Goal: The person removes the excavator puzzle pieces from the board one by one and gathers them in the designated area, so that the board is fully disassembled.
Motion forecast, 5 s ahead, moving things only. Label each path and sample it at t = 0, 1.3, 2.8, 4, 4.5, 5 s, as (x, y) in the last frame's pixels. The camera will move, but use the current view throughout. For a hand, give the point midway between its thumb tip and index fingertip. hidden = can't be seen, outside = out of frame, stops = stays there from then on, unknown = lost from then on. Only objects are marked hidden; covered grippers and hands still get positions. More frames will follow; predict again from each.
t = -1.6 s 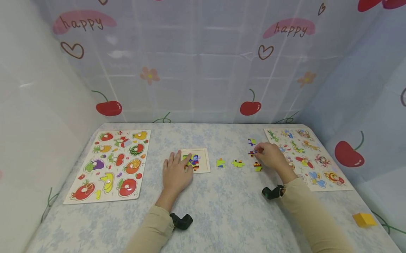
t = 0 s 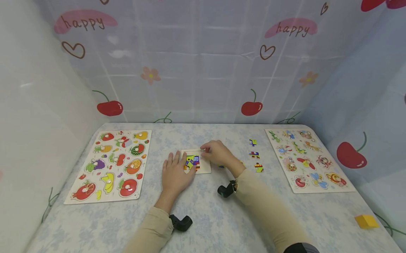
green puzzle piece with blue cab window: (196, 160) (196, 156) (234, 139) stops
right hand: (202, 152) (198, 156) (239, 138) (239, 140) (224, 146) (206, 159)

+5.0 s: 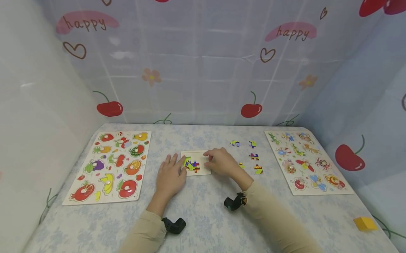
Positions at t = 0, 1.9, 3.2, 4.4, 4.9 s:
purple and red puzzle piece: (195, 167) (229, 152) (236, 151) (236, 155) (236, 155)
right hand: (206, 160) (232, 153) (233, 151) (191, 157) (190, 160)

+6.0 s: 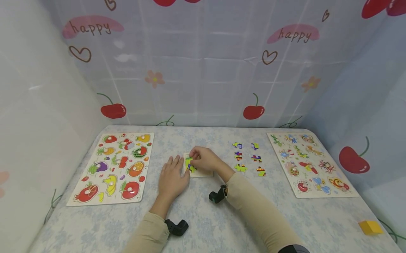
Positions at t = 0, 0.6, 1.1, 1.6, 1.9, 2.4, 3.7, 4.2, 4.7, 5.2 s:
green puzzle piece with purple excavator arm: (189, 162) (205, 149) (222, 143) (222, 144) (222, 145) hidden (222, 145) stops
green puzzle piece with orange bucket: (192, 169) (192, 169) (192, 169) (192, 169) (192, 169) (192, 169) (190, 167) (191, 165) (211, 155) (221, 155)
right hand: (192, 159) (206, 147) (223, 142) (225, 143) (226, 144) (216, 146) (193, 166) (195, 165) (214, 155) (224, 154)

